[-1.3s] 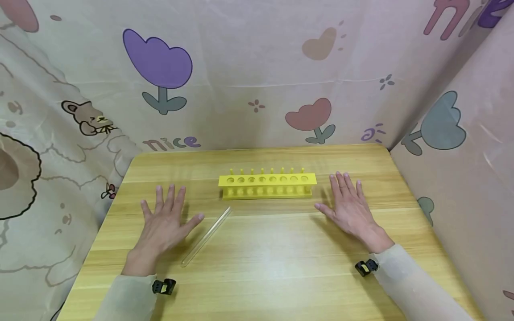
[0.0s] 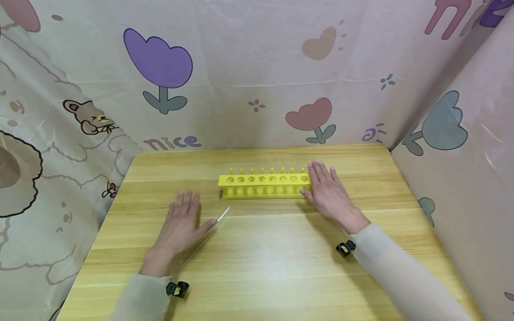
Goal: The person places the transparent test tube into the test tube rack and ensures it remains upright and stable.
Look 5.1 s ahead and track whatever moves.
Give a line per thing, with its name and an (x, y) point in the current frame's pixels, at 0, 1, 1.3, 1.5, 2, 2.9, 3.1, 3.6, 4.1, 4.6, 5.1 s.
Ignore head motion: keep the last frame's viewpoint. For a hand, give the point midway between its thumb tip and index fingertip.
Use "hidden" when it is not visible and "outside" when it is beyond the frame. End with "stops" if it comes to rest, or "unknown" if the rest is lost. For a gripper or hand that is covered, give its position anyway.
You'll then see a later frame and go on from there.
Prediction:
transparent test tube: (206, 237) (206, 237) (206, 237) (206, 237) (207, 234) (210, 229) (212, 222) (215, 211) (209, 211) (209, 204) (218, 189)
left hand: (199, 207) (208, 220) unknown

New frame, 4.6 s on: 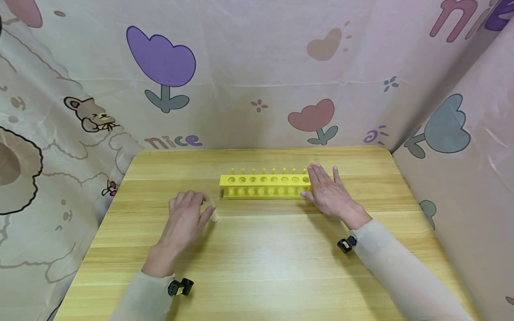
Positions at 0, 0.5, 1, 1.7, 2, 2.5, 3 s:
transparent test tube: (210, 204) (220, 189) (229, 158) (237, 156) (238, 161) (239, 166) (240, 171)
left hand: (203, 207) (212, 187) (223, 161) (231, 161) (232, 164) (235, 170) (235, 174)

